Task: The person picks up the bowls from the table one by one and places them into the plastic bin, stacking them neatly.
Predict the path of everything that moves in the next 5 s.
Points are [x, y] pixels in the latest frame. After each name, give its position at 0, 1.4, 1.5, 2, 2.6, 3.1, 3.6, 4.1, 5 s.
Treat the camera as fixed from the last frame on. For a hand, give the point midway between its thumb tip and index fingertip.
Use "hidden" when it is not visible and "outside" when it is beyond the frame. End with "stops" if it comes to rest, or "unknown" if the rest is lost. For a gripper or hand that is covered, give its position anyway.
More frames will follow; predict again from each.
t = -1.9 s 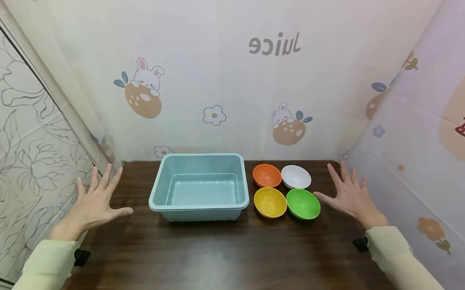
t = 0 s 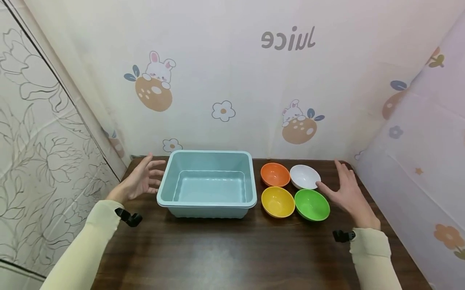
left hand: [164, 158] [173, 169] stops
right hand: [336, 171] [342, 173] [341, 173] [336, 172] [331, 171] [327, 171] [325, 171] [326, 169] [322, 162]

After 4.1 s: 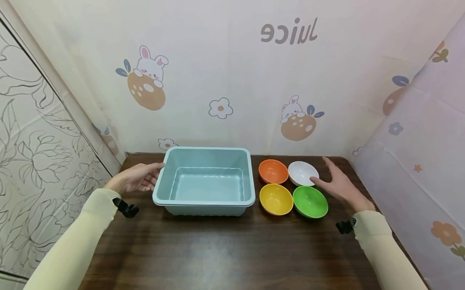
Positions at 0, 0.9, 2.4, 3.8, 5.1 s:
white bowl: [304, 174] [304, 174] [302, 172] [304, 170] [299, 165]
right hand: [326, 167] [322, 160] [300, 172] [304, 171] [299, 165]

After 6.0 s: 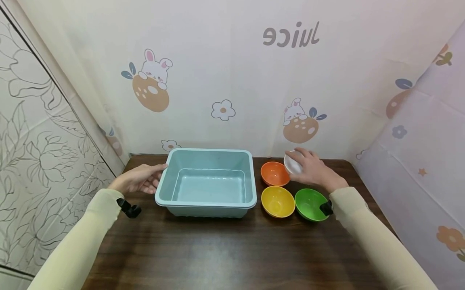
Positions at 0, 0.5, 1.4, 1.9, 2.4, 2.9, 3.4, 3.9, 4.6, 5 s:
white bowl: [296, 163] [290, 158] [273, 146] [260, 145] [244, 148] [229, 149] [220, 156] [212, 162] [206, 167] [201, 173]
right hand: [295, 164] [290, 158] [272, 147] [258, 146] [242, 150] [227, 152] [217, 159] [209, 167] [204, 172] [199, 178]

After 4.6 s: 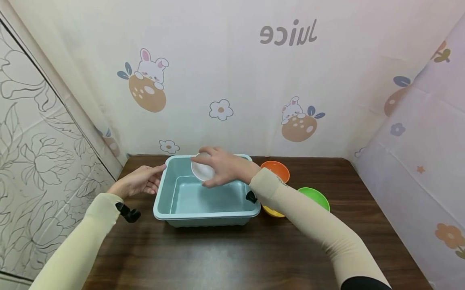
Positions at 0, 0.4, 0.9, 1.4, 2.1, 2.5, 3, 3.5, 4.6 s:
white bowl: [204, 168] [199, 173] [193, 187] [192, 195] [193, 193] stops
right hand: [202, 172] [197, 179] [192, 195] [192, 205] [191, 202] [190, 203] [190, 202] [189, 191] [239, 150]

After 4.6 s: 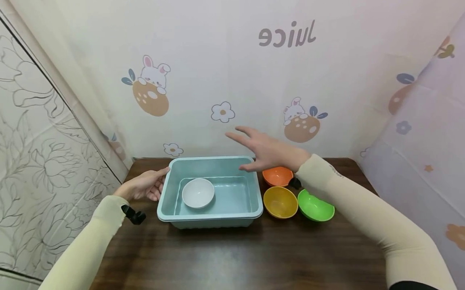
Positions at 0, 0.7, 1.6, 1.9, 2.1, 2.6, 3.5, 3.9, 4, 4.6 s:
right hand: [240, 151] [275, 147] [281, 156] [281, 158] [280, 159] [274, 167] [269, 172] [270, 173] stops

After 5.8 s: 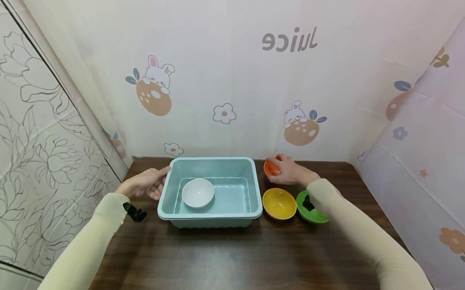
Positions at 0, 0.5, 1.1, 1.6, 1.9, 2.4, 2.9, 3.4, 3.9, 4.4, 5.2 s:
orange bowl: [275, 168] [276, 164] [277, 156] [273, 150] [265, 150] [250, 152] [232, 157] [216, 163] [203, 171] [196, 175] [194, 185]
right hand: [275, 168] [276, 164] [277, 156] [272, 150] [265, 151] [249, 154] [231, 161] [214, 168] [201, 176] [195, 181] [191, 190]

